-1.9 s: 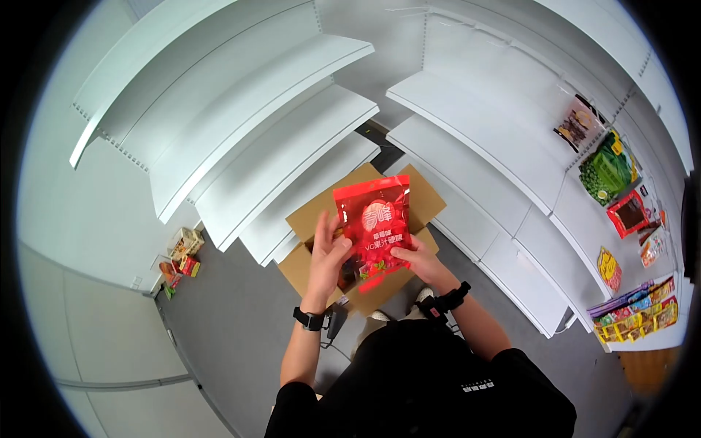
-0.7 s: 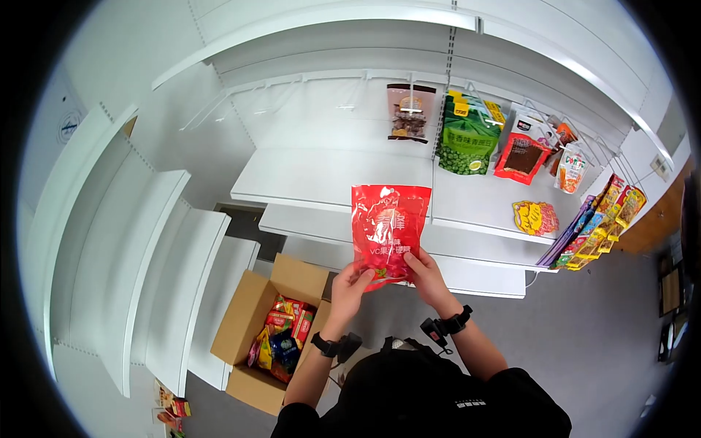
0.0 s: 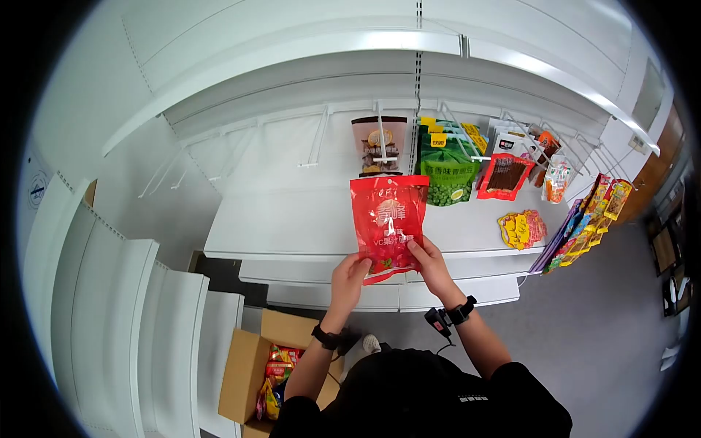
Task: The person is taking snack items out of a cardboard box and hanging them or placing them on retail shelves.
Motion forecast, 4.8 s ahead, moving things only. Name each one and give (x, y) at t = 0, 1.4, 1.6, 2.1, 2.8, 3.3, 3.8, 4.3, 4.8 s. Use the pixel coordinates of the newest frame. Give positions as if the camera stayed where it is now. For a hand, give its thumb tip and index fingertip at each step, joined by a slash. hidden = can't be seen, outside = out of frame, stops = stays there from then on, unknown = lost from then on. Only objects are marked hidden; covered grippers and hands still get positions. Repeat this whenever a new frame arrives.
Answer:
red candy bag: (389, 226) (378, 164) (379, 154) stops
left hand: (368, 262)/(369, 256) (321, 233)/(326, 228) (315, 233)/(321, 231) (316, 232)/(321, 230) (331, 244)/(337, 244) (350, 267)/(356, 266) (367, 313)/(373, 311) (348, 352)/(353, 348) (305, 409)/(310, 404)
right hand: (412, 242)/(403, 235) (396, 181)/(391, 178) (396, 170)/(391, 167) (394, 164)/(393, 165) (404, 194)/(401, 200) (433, 238)/(425, 236) (454, 272)/(447, 272) (440, 293)/(434, 295) (367, 325)/(363, 328)

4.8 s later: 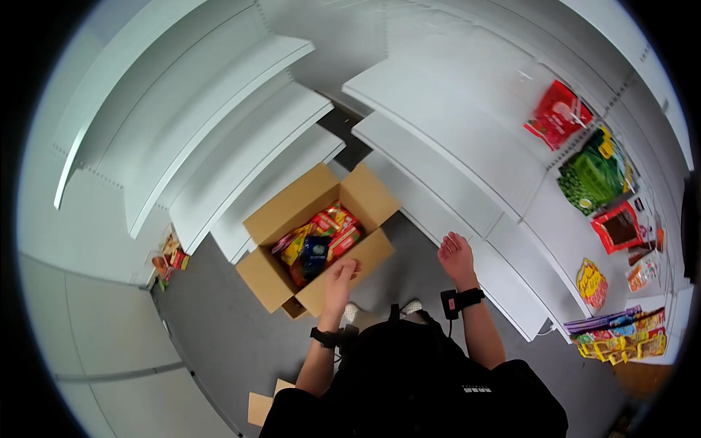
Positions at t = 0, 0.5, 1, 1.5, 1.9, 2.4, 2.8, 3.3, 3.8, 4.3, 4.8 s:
blue mint candy bag: (314, 253) (314, 253) (314, 253) (314, 253) (314, 253) (323, 248) (326, 248) (320, 251) (298, 232) (278, 241) (299, 234)
left hand: (350, 262)/(358, 262) (275, 271)/(283, 271) (284, 269)/(290, 269) (299, 257)/(301, 260) (306, 250)/(308, 254) (317, 252)/(319, 254) (323, 252)/(323, 257) (319, 253)/(314, 255) (283, 241)/(289, 245) (252, 246)/(259, 248) (262, 241)/(272, 233)
right hand: (456, 235)/(451, 235) (378, 238)/(373, 238) (362, 250)/(356, 251) (345, 250)/(342, 255) (360, 233)/(358, 239) (374, 236)/(372, 243) (374, 235)/(370, 241) (367, 243)/(362, 248) (352, 241)/(345, 246) (303, 259)/(305, 248) (321, 263)/(326, 243)

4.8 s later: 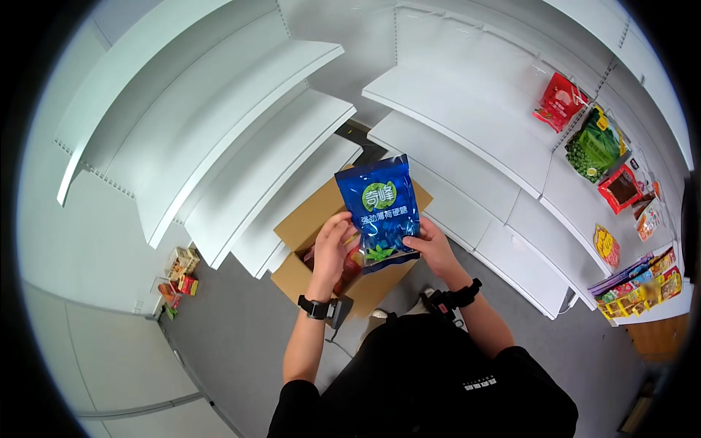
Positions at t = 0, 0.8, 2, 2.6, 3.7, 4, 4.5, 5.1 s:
blue mint candy bag: (380, 214) (524, 173) (565, 139) (564, 125) (560, 108) stops
left hand: (344, 223)/(351, 214) (512, 184)/(511, 177) (555, 142)/(554, 138) (554, 129)/(553, 125) (548, 109)/(543, 104) (548, 108)/(542, 103) (548, 109)/(541, 107) (545, 117)/(534, 112)
right hand: (406, 239)/(405, 220) (534, 207)/(534, 193) (577, 160)/(571, 157) (574, 147)/(569, 144) (567, 121)/(563, 120) (566, 121)/(562, 122) (566, 123)/(561, 128) (564, 136)/(561, 146)

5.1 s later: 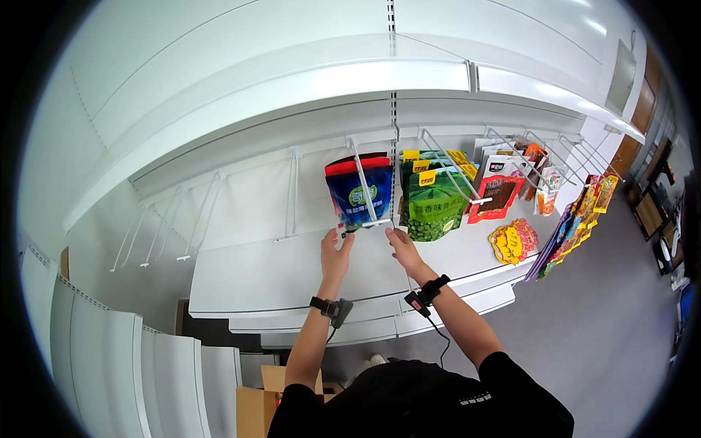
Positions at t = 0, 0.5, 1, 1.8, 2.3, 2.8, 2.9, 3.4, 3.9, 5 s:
left hand: (350, 236)/(336, 232) (367, 305)/(357, 298) (369, 381)/(365, 374) outside outside outside outside (300, 432)/(301, 433) (299, 430)/(295, 433) outside
right hand: (388, 231)/(393, 230) (414, 278)/(405, 278) (436, 323)/(422, 322) (337, 406)/(334, 408) (312, 427)/(312, 431) (306, 423)/(306, 430) (300, 422)/(302, 429) (296, 406)/(302, 414) (302, 403)/(308, 411) (300, 419)/(306, 425)

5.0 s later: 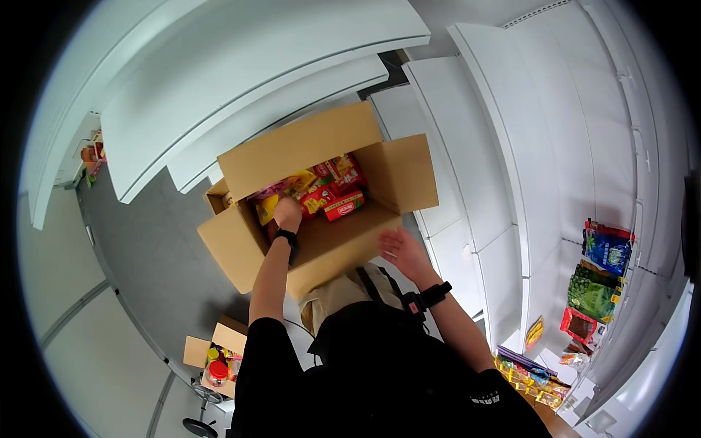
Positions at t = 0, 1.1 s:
yellow candy bag: (276, 200) (324, 251)
left hand: (294, 199)/(290, 203) (284, 263)/(295, 269)
right hand: (401, 229)/(384, 235) (380, 259)/(365, 243)

